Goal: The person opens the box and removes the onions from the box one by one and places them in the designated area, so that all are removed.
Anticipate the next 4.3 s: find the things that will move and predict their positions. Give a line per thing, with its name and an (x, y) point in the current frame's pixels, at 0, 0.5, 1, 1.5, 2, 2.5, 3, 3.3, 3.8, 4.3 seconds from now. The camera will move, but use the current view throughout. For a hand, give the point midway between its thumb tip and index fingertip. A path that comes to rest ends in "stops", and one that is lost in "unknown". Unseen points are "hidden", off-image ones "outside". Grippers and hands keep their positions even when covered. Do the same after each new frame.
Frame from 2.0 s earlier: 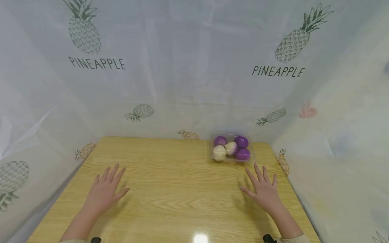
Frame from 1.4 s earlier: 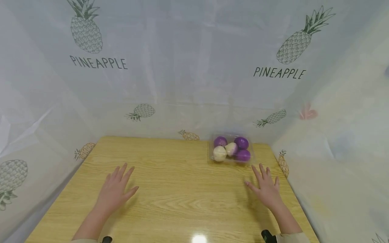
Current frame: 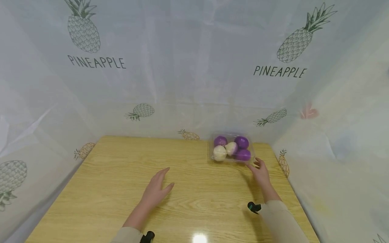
clear plastic clamshell box: (232, 148) (231, 148) (232, 149) (229, 154) (225, 161) (214, 169) (201, 176) (200, 176) (199, 177) (197, 176)
white and purple onion: (232, 148) (232, 148) (232, 148) (229, 153) (225, 160) (213, 168) (201, 175) (201, 175) stops
bright purple onion: (243, 155) (243, 155) (243, 155) (241, 161) (237, 168) (226, 177) (215, 182) (215, 182) (214, 184) (212, 183)
left hand: (171, 178) (172, 176) (171, 177) (170, 181) (170, 184) (175, 186) (174, 190) stops
right hand: (255, 162) (255, 161) (256, 160) (253, 167) (249, 176) (238, 186) (227, 190) (226, 191) (225, 193) (223, 191)

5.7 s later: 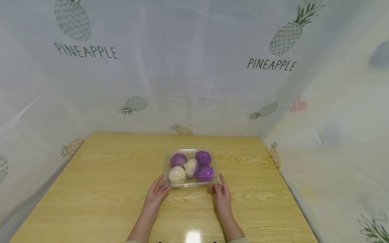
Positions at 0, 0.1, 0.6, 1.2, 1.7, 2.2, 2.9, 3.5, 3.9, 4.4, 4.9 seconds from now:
right hand: (220, 182) (220, 183) (220, 186) (212, 190) (188, 192) (174, 194) (169, 191) stops

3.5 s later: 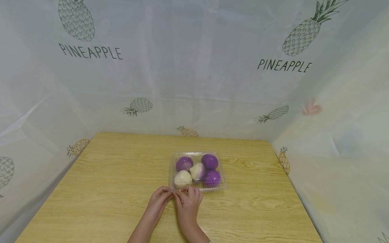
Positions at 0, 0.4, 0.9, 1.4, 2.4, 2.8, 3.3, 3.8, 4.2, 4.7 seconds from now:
clear plastic clamshell box: (198, 172) (199, 172) (198, 173) (199, 173) (198, 172) (197, 172) (197, 174) (194, 178) (190, 180) (187, 179)
white and purple onion: (198, 171) (198, 171) (198, 171) (198, 171) (198, 171) (198, 171) (199, 171) (193, 178) (188, 183) (187, 181)
bright purple onion: (212, 178) (212, 178) (212, 178) (212, 178) (212, 178) (212, 178) (212, 183) (208, 189) (200, 195) (200, 193)
left hand: (171, 195) (173, 194) (173, 194) (173, 194) (172, 193) (171, 189) (170, 191) (164, 194) (160, 196) (157, 195)
right hand: (173, 196) (174, 195) (175, 196) (175, 194) (175, 186) (175, 182) (175, 177) (170, 165) (171, 157) (175, 154)

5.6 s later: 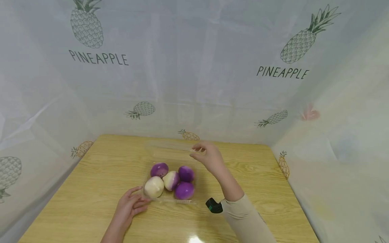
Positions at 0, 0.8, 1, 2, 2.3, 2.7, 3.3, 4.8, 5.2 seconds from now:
right hand: (191, 153) (199, 152) (201, 155) (194, 152) (194, 153) (192, 155) (187, 161) (168, 179) (168, 180)

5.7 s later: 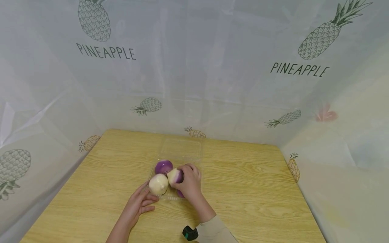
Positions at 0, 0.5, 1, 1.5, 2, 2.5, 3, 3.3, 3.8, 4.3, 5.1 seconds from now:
white and purple onion: (176, 177) (176, 175) (188, 166) (205, 163) (216, 166) (219, 169) (218, 171) stops
bright purple onion: (182, 192) (182, 192) (182, 192) (190, 189) (191, 186) stops
right hand: (174, 179) (176, 177) (191, 169) (209, 166) (221, 169) (224, 173) (221, 175) (220, 176) (218, 175) (218, 176) (214, 183)

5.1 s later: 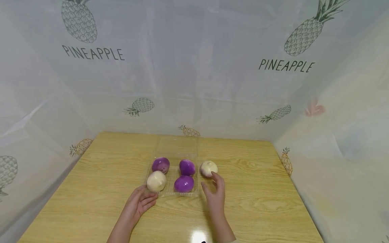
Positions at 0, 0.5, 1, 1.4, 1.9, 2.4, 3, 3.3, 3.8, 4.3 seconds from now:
bright purple onion: (184, 184) (184, 184) (184, 184) (184, 183) (184, 183) (184, 183) (185, 181) (189, 176) (200, 170) (209, 167)
right hand: (207, 180) (190, 185) (186, 183) (184, 183) (182, 184) (182, 186) (184, 182) (189, 177) (200, 172) (210, 169)

